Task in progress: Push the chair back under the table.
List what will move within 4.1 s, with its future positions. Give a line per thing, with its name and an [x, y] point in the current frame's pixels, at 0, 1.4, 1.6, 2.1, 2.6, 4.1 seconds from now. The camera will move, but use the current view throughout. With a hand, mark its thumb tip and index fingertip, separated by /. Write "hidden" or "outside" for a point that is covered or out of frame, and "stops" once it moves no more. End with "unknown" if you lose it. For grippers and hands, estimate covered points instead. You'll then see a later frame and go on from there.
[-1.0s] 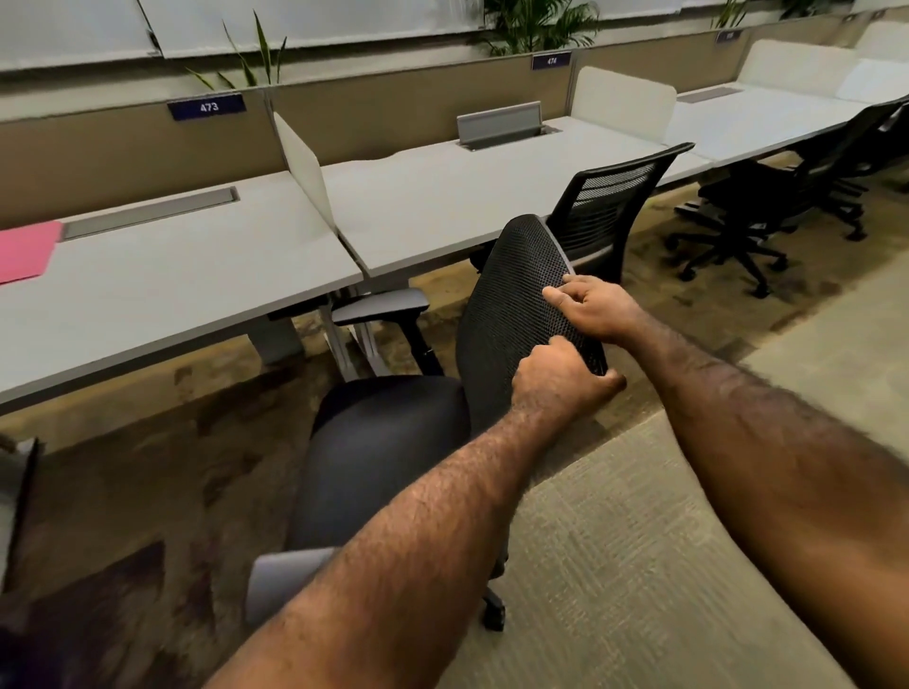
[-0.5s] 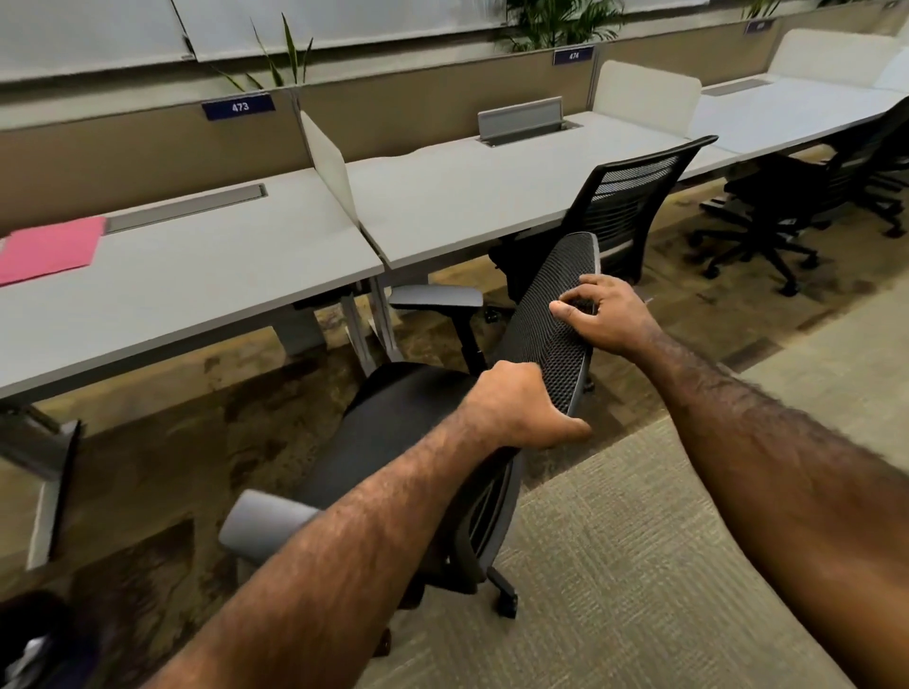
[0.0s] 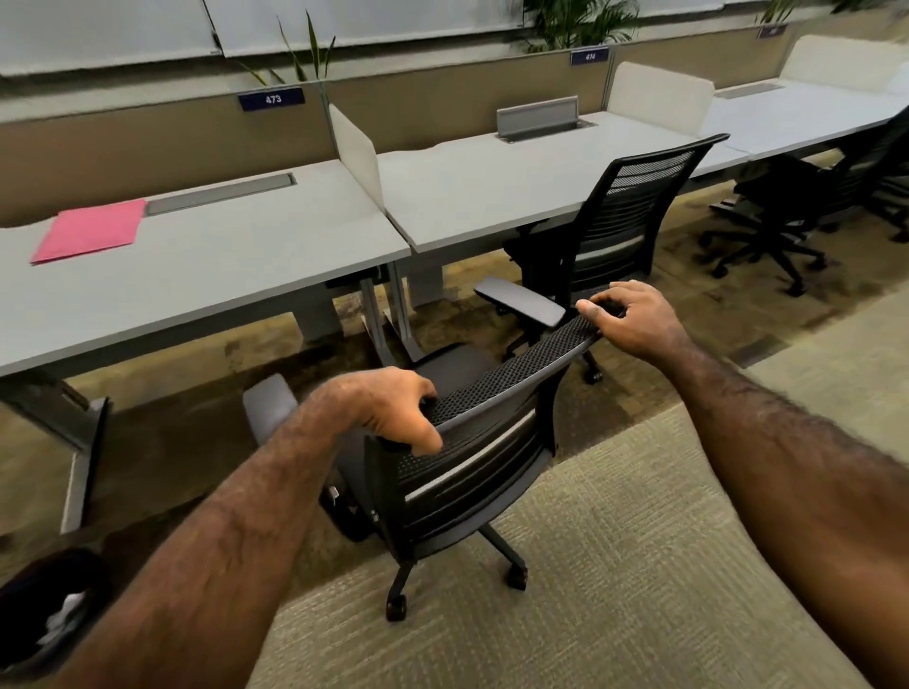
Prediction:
black mesh-back office chair: [447, 440] [226, 510] [183, 508] [106, 480] [67, 447] [84, 348]
left hand: [427, 446]/[434, 401] [154, 507]/[140, 479] [106, 510]/[97, 478] [1, 481]/[6, 460] outside outside
right hand: [581, 303]/[591, 309] [280, 452]/[341, 402] [229, 453]/[300, 407] [135, 416]/[217, 379] [74, 376]/[164, 352] [86, 279]/[152, 276]

